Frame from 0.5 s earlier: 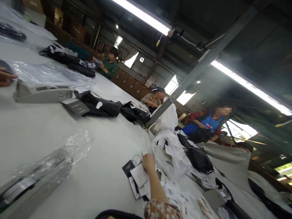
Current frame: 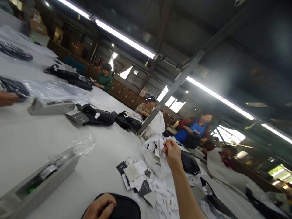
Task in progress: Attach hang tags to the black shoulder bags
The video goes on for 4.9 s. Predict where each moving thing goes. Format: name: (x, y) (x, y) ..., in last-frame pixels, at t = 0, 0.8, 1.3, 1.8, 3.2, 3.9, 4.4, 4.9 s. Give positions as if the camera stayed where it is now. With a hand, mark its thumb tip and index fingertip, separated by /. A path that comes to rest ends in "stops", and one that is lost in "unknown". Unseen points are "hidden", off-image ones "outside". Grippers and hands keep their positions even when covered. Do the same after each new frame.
black shoulder bag: (116, 208) outside outside outside outside outside outside outside
bunch of black and white hang tags: (164, 150) outside hidden hidden outside outside outside outside
left hand: (113, 200)/(114, 206) outside outside outside outside outside/(120, 217) outside/(120, 218) unknown
right hand: (166, 138)/(165, 140) outside unknown

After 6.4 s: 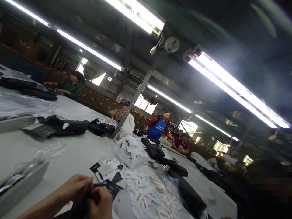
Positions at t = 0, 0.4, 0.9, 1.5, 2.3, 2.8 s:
black shoulder bag: (78, 209) (80, 205) outside outside outside outside
bunch of black and white hang tags: (112, 196) (119, 200) outside outside outside (102, 204)
left hand: (96, 179)/(91, 188) (92, 193)/(91, 198) (93, 197)/(93, 194) (94, 218)/(96, 191) (95, 210)/(90, 182) (89, 195)/(90, 199)
right hand: (94, 201)/(91, 195) (97, 211)/(95, 199) (104, 211)/(103, 209) outside/(105, 206) (107, 192)/(98, 213) (107, 193)/(103, 204)

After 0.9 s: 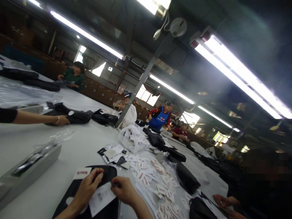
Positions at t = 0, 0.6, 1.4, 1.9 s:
black shoulder bag: (89, 195) (89, 210) (87, 204) (87, 200)
bunch of black and white hang tags: (102, 198) (104, 198) (105, 190) (111, 179)
left hand: (103, 174)/(103, 172) (105, 190)/(106, 170) (106, 183)/(100, 163) (100, 172)/(101, 175)
right hand: (113, 184)/(113, 183) (108, 199)/(114, 181) (115, 170)/(108, 186) (115, 171)/(112, 179)

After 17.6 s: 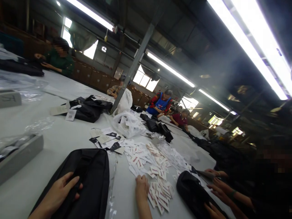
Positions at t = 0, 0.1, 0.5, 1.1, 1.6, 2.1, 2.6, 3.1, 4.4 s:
black shoulder bag: (80, 186) (81, 185) (81, 182) (81, 184) (75, 198) (52, 206) (55, 192) (56, 193) (61, 186)
white paper strip: hidden (136, 171) (133, 177) (134, 171) (119, 195) (57, 195) (33, 179) (50, 189) (29, 176)
left hand: (82, 175)/(80, 175) (82, 175)/(80, 175) (83, 173)/(80, 175) (83, 173)/(80, 174) (82, 173)/(81, 174) (69, 164)/(67, 167) (64, 171)/(65, 173) (64, 174)/(66, 174) (47, 168)/(53, 169)

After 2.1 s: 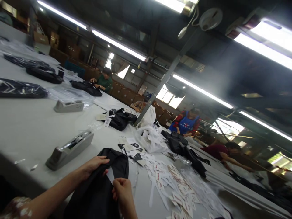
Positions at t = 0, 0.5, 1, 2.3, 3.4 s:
black shoulder bag: (100, 186) (102, 177) (101, 179) (104, 175) (105, 173)
white paper strip: (110, 175) (101, 159) (109, 169) (97, 157) (99, 157)
left hand: (113, 158)/(110, 161) (109, 163)/(107, 166) (107, 166)/(106, 167) (99, 157)/(100, 160) (102, 156)/(101, 159)
right hand: (114, 180)/(112, 183) (107, 166)/(107, 171) (113, 185)/(114, 169) (101, 159)/(101, 162) (104, 159)/(101, 156)

